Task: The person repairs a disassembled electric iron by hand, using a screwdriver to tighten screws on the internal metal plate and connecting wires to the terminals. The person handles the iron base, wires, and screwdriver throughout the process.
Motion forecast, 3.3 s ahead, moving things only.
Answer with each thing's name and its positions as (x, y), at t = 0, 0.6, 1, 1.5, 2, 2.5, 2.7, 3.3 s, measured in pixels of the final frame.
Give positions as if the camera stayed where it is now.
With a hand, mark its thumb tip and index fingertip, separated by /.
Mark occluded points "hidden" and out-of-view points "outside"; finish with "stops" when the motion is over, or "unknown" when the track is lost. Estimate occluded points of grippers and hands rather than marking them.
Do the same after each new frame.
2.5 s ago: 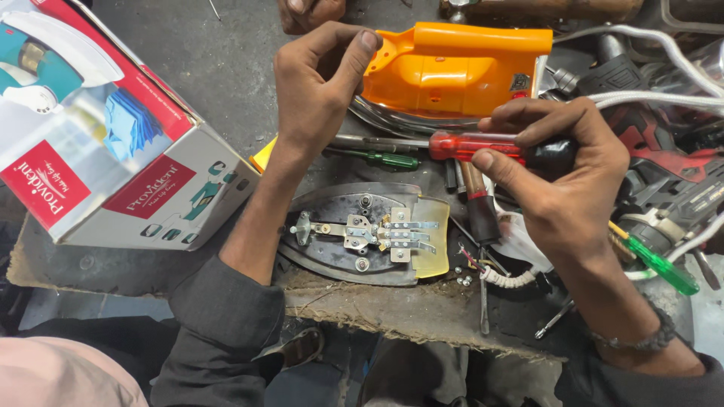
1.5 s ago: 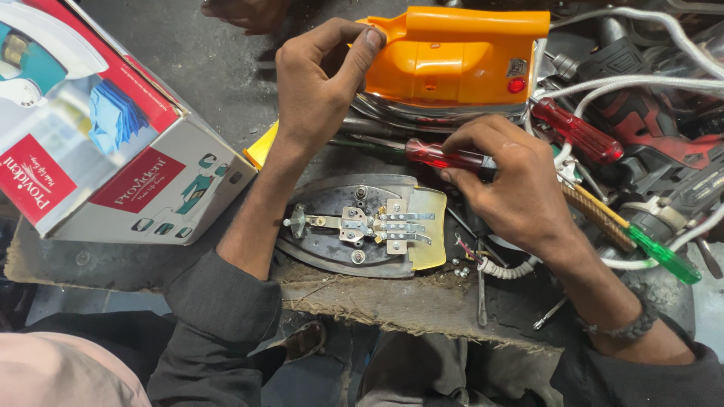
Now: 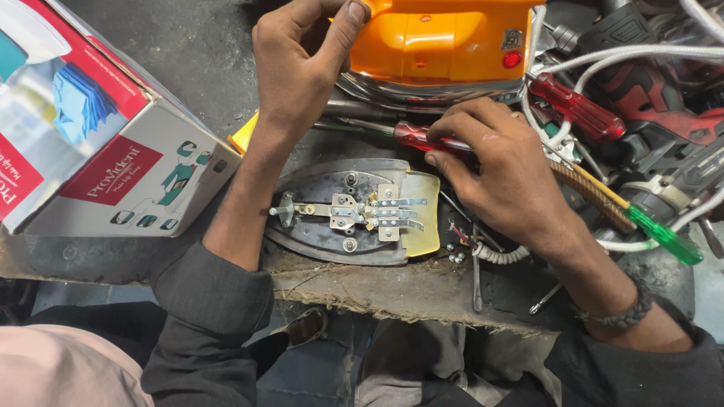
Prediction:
red-handled screwdriver with black cap: (421, 138) (419, 137) (418, 138) (419, 138) (419, 139) (419, 138) (420, 138) (450, 132)
orange electric iron: (436, 47) (439, 43) (438, 45) (439, 45) (439, 45) (439, 44) (440, 45) (471, 27)
left hand: (359, 11)/(365, 11) (359, 9)/(365, 14) (360, 13)/(365, 16) (360, 13)/(366, 16) (362, 15)/(366, 17) (360, 14)/(366, 17) (360, 13)/(366, 18) outside/(379, 2)
right hand: (433, 161)/(436, 136) (433, 162)/(435, 136) (433, 166)/(434, 137) (432, 166)/(434, 137) (434, 166)/(433, 136) (433, 166)/(433, 137) (434, 167)/(434, 136) (458, 154)/(466, 126)

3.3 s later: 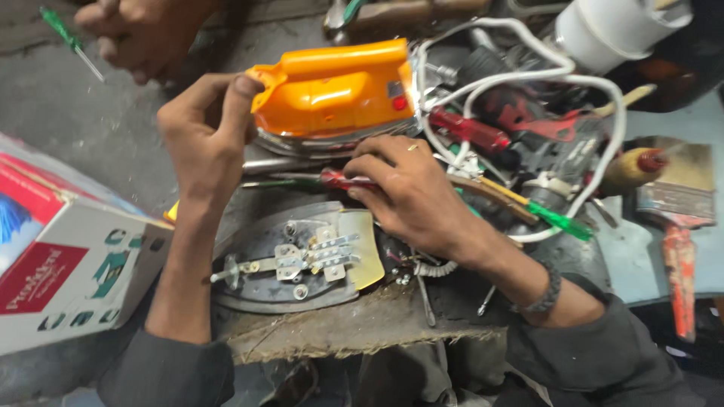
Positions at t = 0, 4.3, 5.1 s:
orange electric iron: (334, 96) (330, 84) (347, 112)
left hand: (244, 79)/(254, 90) (212, 70)/(232, 84) outside
right hand: (355, 195)/(352, 172) outside (567, 82)/(540, 39)

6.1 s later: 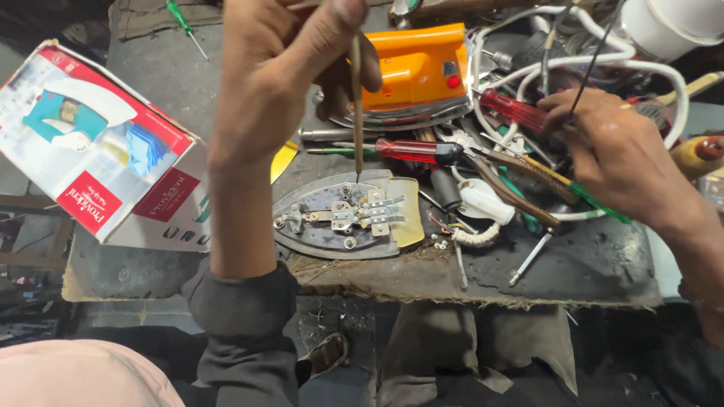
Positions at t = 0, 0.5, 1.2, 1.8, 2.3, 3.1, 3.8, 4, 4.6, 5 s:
cream test probe with thin lead: (358, 102) (384, 116) (432, 190) (433, 121) (485, 153) (484, 163) stops
cream test probe with thick black-taped lead: (584, 85) (623, 74) (517, 144) (457, 105) (511, 120) (529, 266) (525, 257) (530, 261) (534, 253) (539, 250)
left hand: (342, 11)/(362, 38) (406, 76)/(424, 51) (471, 187)/(499, 177) (465, 127)/(463, 121) (451, 165)/(475, 128) (544, 277)/(562, 243) (540, 264)/(555, 232) (545, 267)/(561, 235) (542, 262)/(558, 228) (545, 261)/(566, 223)
right hand: (563, 131)/(551, 121) (594, 119)/(588, 101) (594, 85)/(603, 54) (444, 167)/(441, 143) (504, 138)/(485, 137) (504, 157)/(481, 158) (492, 161)/(474, 161) stops

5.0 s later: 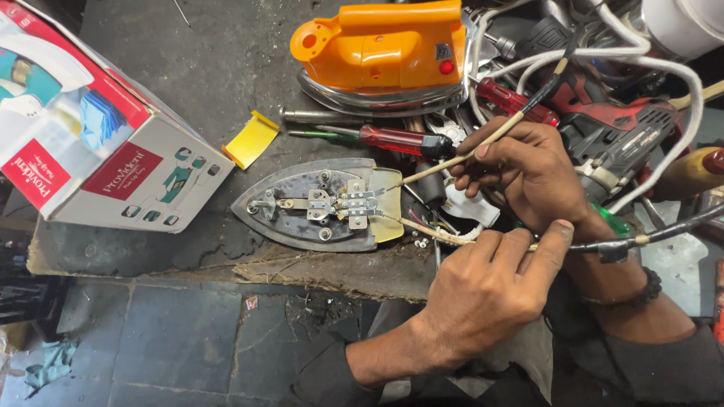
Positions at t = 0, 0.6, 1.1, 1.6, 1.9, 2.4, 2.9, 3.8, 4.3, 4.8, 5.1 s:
cream test probe with thin lead: (473, 153) (470, 156) (463, 167) (461, 168) (461, 171) (461, 173) (461, 174) stops
cream test probe with thick black-taped lead: (528, 246) (522, 245) (508, 240) (492, 231) (487, 228) (477, 215) (466, 205) stops
left hand: (534, 259)/(559, 220) (528, 261)/(554, 219) (515, 251)/(540, 212) (509, 234)/(523, 209) (503, 233)/(522, 205) (483, 236)/(514, 190) (476, 217)/(497, 175) (236, 209)/(228, 200) (259, 202)/(243, 196) (265, 200)/(251, 198) (266, 197)/(250, 205)
right hand: (488, 150)/(469, 147) (485, 152)/(466, 150) (474, 164)/(453, 161) (475, 168)/(456, 163) (474, 168)/(453, 165) (491, 194)/(451, 167) (490, 184)/(449, 176) (470, 162)/(437, 180) stops

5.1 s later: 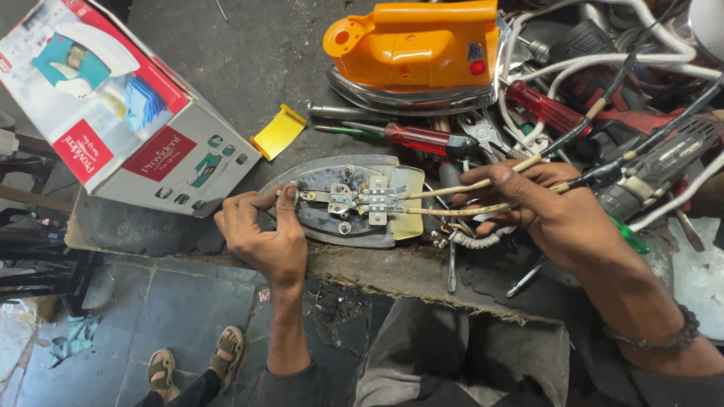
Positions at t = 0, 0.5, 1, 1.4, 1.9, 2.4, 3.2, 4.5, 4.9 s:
left hand: (294, 187)/(278, 194) (290, 189)/(279, 182) (290, 184)/(277, 199) (292, 187)/(278, 180) (297, 179)/(283, 191) (301, 179)/(282, 198) (293, 185)/(282, 186) (295, 182)/(283, 194) (269, 188)/(261, 194)

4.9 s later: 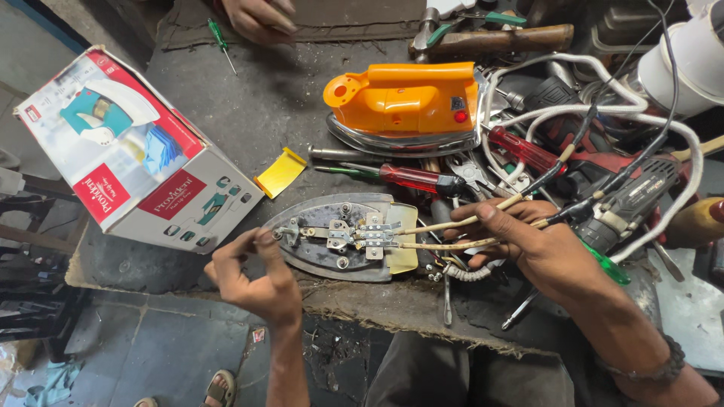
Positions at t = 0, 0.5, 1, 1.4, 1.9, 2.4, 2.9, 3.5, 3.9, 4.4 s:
left hand: (268, 231)/(261, 236) (295, 224)/(276, 238) (290, 227)/(278, 238) (287, 229)/(280, 228) (283, 229)/(280, 221) (291, 224)/(279, 230) (292, 221)/(280, 229) (290, 224)/(282, 225) stops

